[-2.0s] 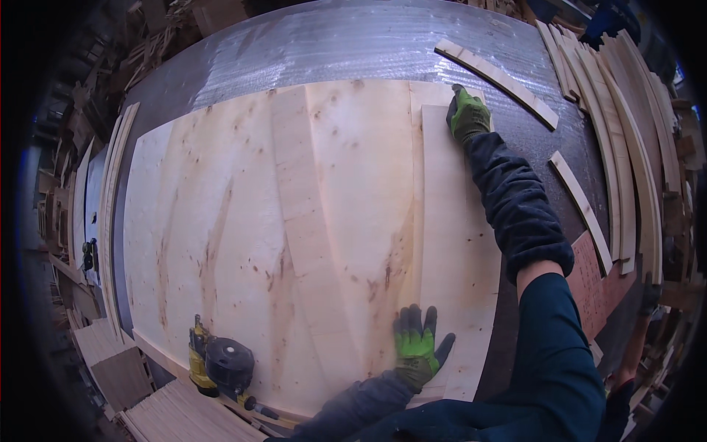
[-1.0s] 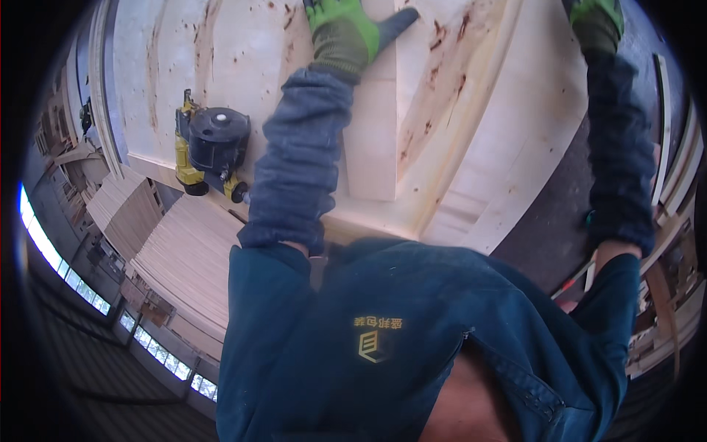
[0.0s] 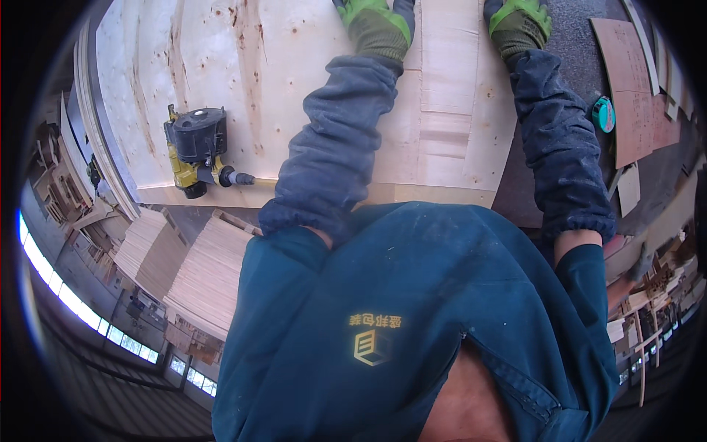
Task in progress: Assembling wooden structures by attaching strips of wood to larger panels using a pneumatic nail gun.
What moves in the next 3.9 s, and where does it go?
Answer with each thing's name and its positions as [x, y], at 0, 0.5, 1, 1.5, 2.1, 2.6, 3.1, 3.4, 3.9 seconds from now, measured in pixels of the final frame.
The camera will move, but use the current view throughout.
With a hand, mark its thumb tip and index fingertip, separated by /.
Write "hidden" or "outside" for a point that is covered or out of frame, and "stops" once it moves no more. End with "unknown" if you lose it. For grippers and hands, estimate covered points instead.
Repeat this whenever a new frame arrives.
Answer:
pale plywood strip: [402, 44] outside outside outside outside outside outside [427, 9] [444, 143]
left hand: outside [414, 23]/outside [413, 14]/outside [415, 14]/outside [415, 15]/outside [426, 16]/outside [397, 30]/[380, 32] [421, 76]/[381, 54] [434, 90]/[413, 89]

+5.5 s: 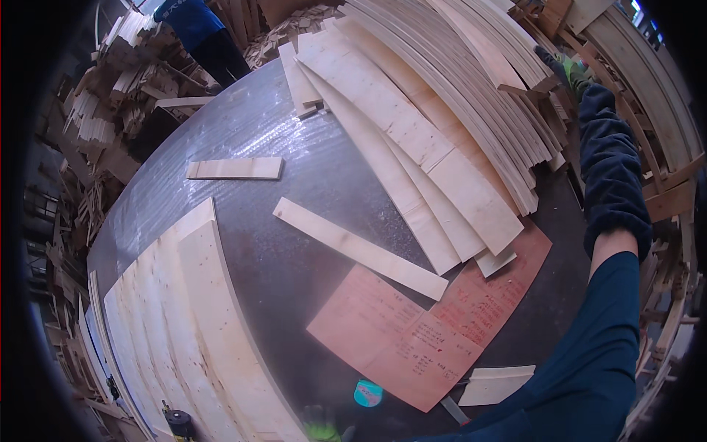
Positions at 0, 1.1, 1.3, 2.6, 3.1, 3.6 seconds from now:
pale plywood strip with a seam: hidden [451, 281] [328, 435] [200, 365] [231, 381] [205, 358]
plywood strip with a dark band: hidden [476, 212] [374, 344] [195, 347] stops
left hand: [357, 429]/[332, 408] [369, 441]/[355, 409] outside [219, 379]/[194, 358] [238, 373]/[215, 354] [232, 385]/[212, 368]
right hand: [530, 64]/[550, 58] [453, 132]/[428, 153] outside/[394, 440] [262, 417]/[269, 406] [277, 388]/[290, 373] [261, 361]/[266, 347]

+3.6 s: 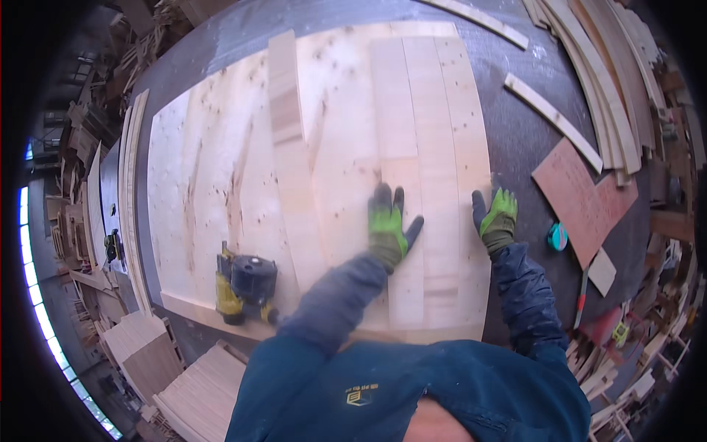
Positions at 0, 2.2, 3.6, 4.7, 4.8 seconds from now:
plywood strip with a dark band: [292, 171] [375, 194] [350, 177] [355, 173] [357, 171]
left hand: [422, 219]/[401, 189] [372, 201]/[348, 184] [369, 96]/[362, 78] [364, 100]/[353, 83] [368, 132]/[352, 114]

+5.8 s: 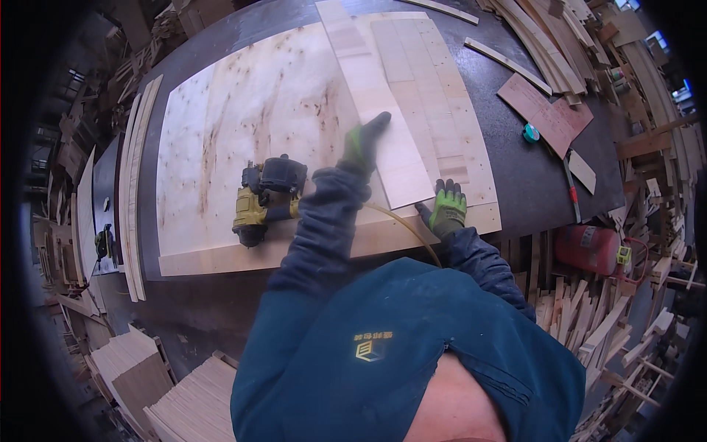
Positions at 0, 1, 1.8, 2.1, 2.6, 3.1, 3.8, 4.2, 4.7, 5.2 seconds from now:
yellow and black pneumatic nail gun: [268, 197] [268, 197] [256, 199] [230, 197] [225, 196] [225, 196] [225, 196] [225, 196] [225, 196] [207, 198]
plywood strip with a dark band: [372, 99] [213, 286] [161, 283] [143, 239] [142, 196] [150, 203] [153, 208] [154, 208] [145, 199] [157, 210]
left hand: [387, 117]/[393, 123] [246, 326]/[227, 317] [182, 307]/[165, 296] [161, 265]/[147, 254] [150, 213]/[145, 202] [156, 207]/[147, 190] [158, 210]/[151, 196] unknown
right hand: [425, 205]/[446, 180] [281, 263]/[264, 247] [249, 223]/[241, 211] [217, 221]/[210, 207] [159, 250]/[163, 240] [154, 241]/[164, 233] [157, 244]/[164, 237] [157, 245]/[164, 238] [190, 227]/[190, 214] [193, 209]/[197, 199]

